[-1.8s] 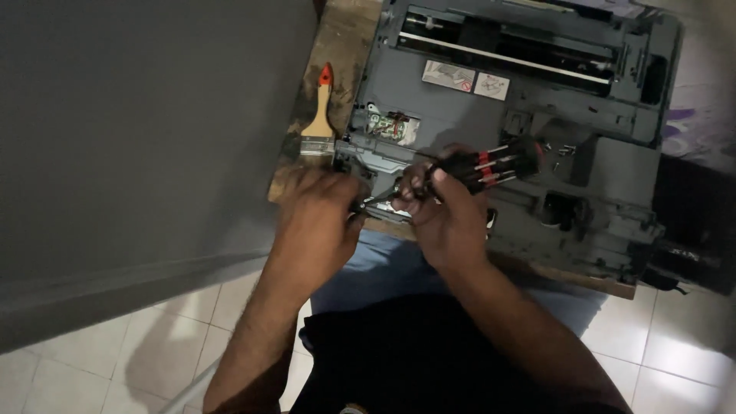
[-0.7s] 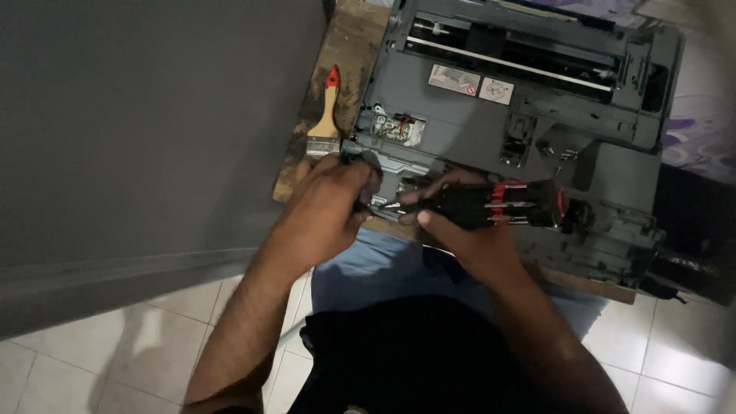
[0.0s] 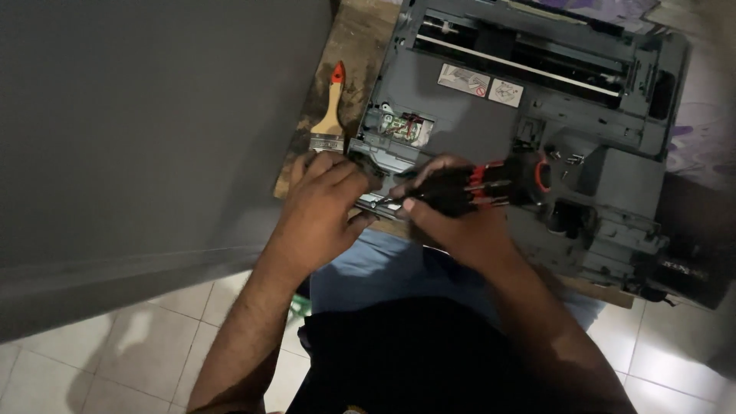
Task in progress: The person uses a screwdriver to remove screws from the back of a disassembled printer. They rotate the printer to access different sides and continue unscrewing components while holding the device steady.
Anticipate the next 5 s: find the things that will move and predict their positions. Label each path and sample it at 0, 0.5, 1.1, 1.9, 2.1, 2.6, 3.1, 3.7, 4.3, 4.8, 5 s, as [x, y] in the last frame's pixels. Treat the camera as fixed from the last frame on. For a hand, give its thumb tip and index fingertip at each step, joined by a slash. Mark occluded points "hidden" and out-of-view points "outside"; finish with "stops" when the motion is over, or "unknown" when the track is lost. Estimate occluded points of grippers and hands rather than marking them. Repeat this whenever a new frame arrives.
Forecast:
black and red screwdriver: [471, 187] [497, 169] [452, 220] [430, 160] [427, 158] [414, 154] [404, 152] [403, 152] [398, 150] [390, 146] [416, 176]
left hand: [373, 219]/[368, 195] [372, 217]/[374, 174] [372, 217]/[380, 169] [372, 195]/[377, 194] [375, 194]/[380, 204] [374, 193]/[376, 207] [369, 189]/[377, 205] [369, 192]/[380, 204] [366, 187]/[376, 203] [359, 195]/[354, 210] [376, 198]/[366, 207]
right hand: [387, 199]/[403, 186] [408, 187]/[419, 184] [400, 227]/[401, 202] [366, 206]/[376, 158] [363, 198]/[374, 159] [362, 198]/[364, 161] [360, 192]/[360, 160] [353, 197]/[358, 163] [358, 195]/[360, 163] [343, 205]/[363, 167] [353, 198]/[386, 112]

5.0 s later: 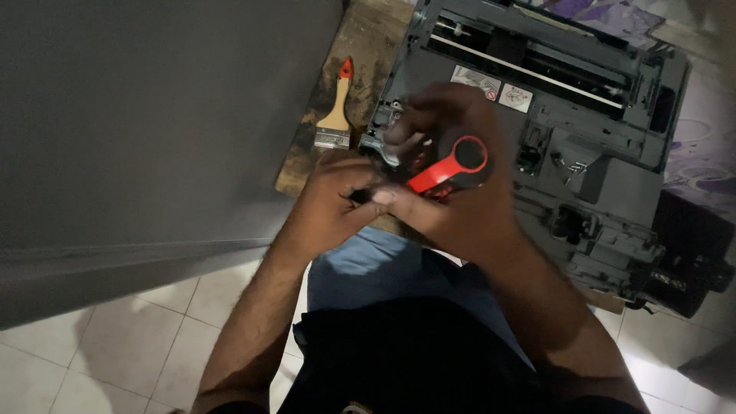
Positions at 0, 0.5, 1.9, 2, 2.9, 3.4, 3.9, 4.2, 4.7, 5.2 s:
black and red screwdriver: [439, 173] [442, 167] [494, 202] [502, 195] [659, 320] [645, 311] [652, 312] [655, 316] [688, 364] [728, 360]
left hand: [388, 195]/[378, 203] [400, 197]/[387, 196] [378, 211]/[379, 201] [378, 210]/[380, 200] [379, 217]/[378, 204] [375, 210]/[383, 201] [374, 197]/[387, 199] [383, 192]/[390, 197] [525, 183]/[527, 178] [488, 140]/[492, 101]
right hand: [373, 192]/[414, 106] [384, 197]/[451, 93] [422, 189]/[436, 183] [432, 185]/[443, 184] [600, 301]/[597, 269] [588, 293]/[590, 266] [597, 298]/[595, 267] [606, 303]/[599, 269] [639, 312]/[665, 301] [708, 354]/[684, 304]

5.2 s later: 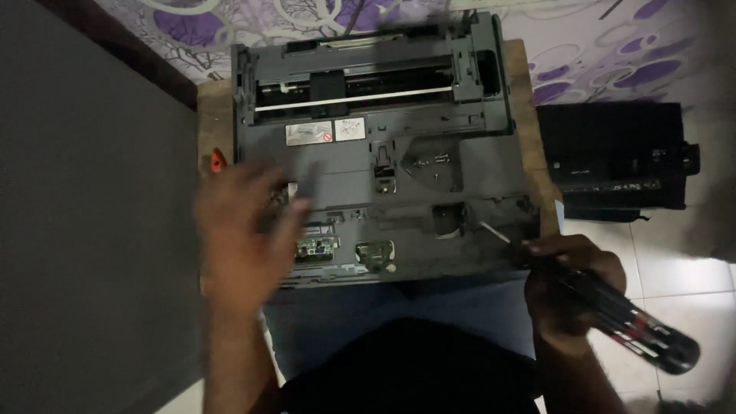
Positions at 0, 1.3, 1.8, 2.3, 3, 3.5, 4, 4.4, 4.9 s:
black and red screwdriver: [609, 310] [679, 252] [674, 330] outside [689, 220] [702, 369] [674, 355] [682, 362] [699, 296]
gray disassembled printer: [377, 159] [404, 192] [396, 191] [423, 219] [448, 233] [473, 233] [495, 233] [520, 205] [518, 194]
left hand: [305, 203]/[289, 171] [265, 275]/[262, 240] [268, 114]/[246, 88] [281, 199]/[246, 171] [296, 271]/[281, 239] [376, 359]/[324, 285] [367, 393]/[366, 291] [390, 117]/[359, 63] [358, 132]/[344, 102]
right hand: [584, 315]/[563, 263] outside/[672, 224] [681, 359]/[625, 263] [701, 234]/[666, 188] [669, 223]/[660, 213] [652, 358]/[666, 325] [646, 325]/[670, 337] [667, 338]/[693, 314] [660, 276]/[665, 296]

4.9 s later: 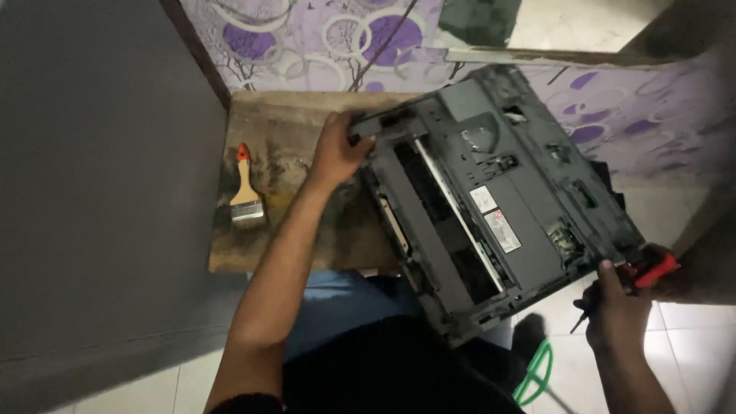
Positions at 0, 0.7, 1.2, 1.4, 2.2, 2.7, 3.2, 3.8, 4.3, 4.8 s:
black and red screwdriver: [633, 276] [562, 138] [529, 106] [525, 106] [561, 187] [564, 189] [565, 190] [588, 196] [577, 260] [474, 276]
gray disassembled printer: [497, 198] [421, 183] [407, 165] stops
printer's hinged rear access flap: [392, 224] [392, 224] [392, 224] [392, 224] [392, 224] [440, 236] [432, 246] [406, 275] [380, 283] [380, 283]
left hand: [372, 142]/[363, 117] [317, 251]/[290, 235] [310, 234]/[279, 190] [309, 234]/[281, 190] [397, 269]/[412, 275] [400, 257]/[412, 278] [403, 270]/[417, 283] [353, 292]/[363, 293] [363, 319]/[343, 309] [410, 315]/[407, 316]
right hand: [604, 263]/[609, 278] [529, 150]/[534, 139] [497, 120]/[508, 117] [497, 120]/[507, 116] [552, 193]/[531, 184] [556, 195]/[536, 181] [556, 197]/[534, 182] [585, 200]/[564, 185] [597, 268]/[564, 237] [449, 307]/[449, 262]

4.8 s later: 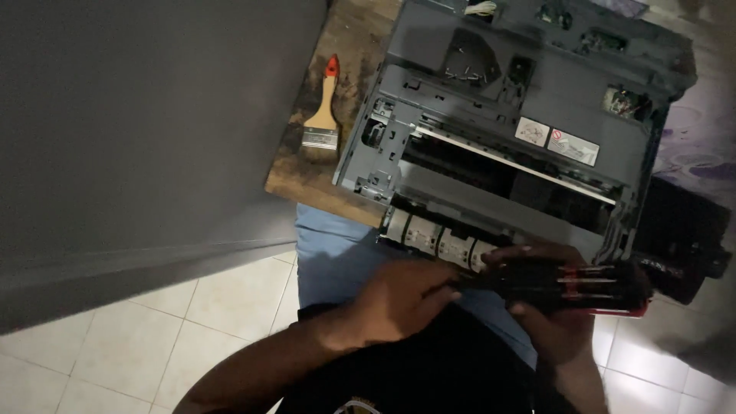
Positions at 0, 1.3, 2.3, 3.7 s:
black and red screwdriver: [558, 287] [443, 192] [412, 177] [404, 185]
left hand: [457, 295]/[451, 294] [387, 218]/[392, 222] [387, 221]/[388, 230] [390, 225]/[390, 232]
right hand: [512, 309]/[530, 258] [401, 210]/[409, 178] [391, 203]/[396, 186] [379, 210]/[392, 199]

